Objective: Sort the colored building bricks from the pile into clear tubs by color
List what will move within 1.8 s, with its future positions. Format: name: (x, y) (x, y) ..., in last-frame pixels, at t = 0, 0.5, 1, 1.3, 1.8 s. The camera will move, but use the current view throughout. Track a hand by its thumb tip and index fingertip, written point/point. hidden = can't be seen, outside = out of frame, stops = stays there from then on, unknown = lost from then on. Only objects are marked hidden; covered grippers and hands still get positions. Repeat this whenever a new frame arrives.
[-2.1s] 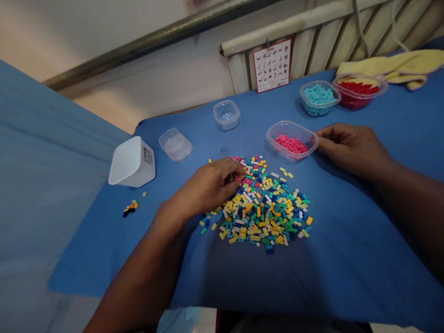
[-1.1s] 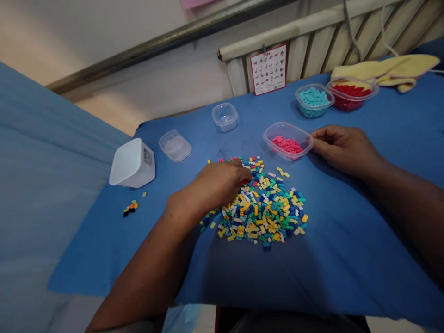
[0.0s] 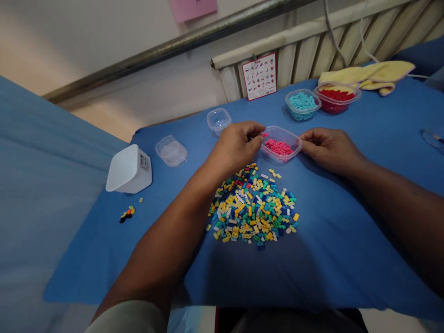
small pink brick: hidden hidden (238, 184) (254, 158) hidden
left hand: (261, 140)/(267, 134) (236, 184)/(241, 191) (235, 187)/(235, 191) (250, 162)/(256, 162) (246, 184)/(246, 189)

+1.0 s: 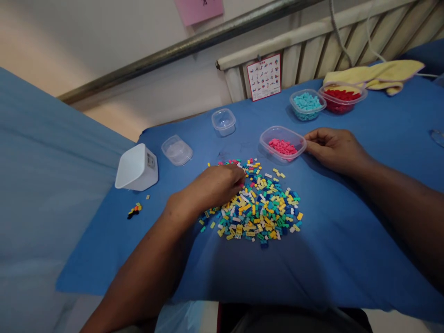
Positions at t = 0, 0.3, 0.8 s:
small pink brick: (242, 182) (258, 156) hidden
left hand: (239, 185)/(239, 189) (255, 160)/(260, 160) (250, 182)/(250, 186)

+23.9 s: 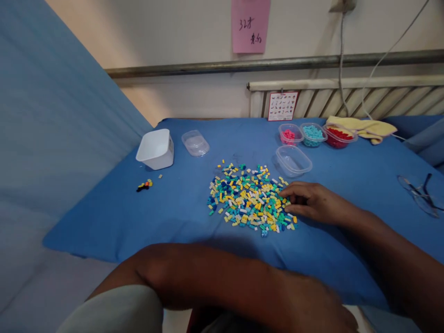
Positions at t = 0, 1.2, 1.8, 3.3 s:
pile of mixed colored bricks: (251, 197) (246, 192) (247, 189) (254, 186)
right hand: (284, 208)/(280, 200) (283, 184)/(276, 184) (293, 187)/(292, 193) (278, 205)/(262, 201)

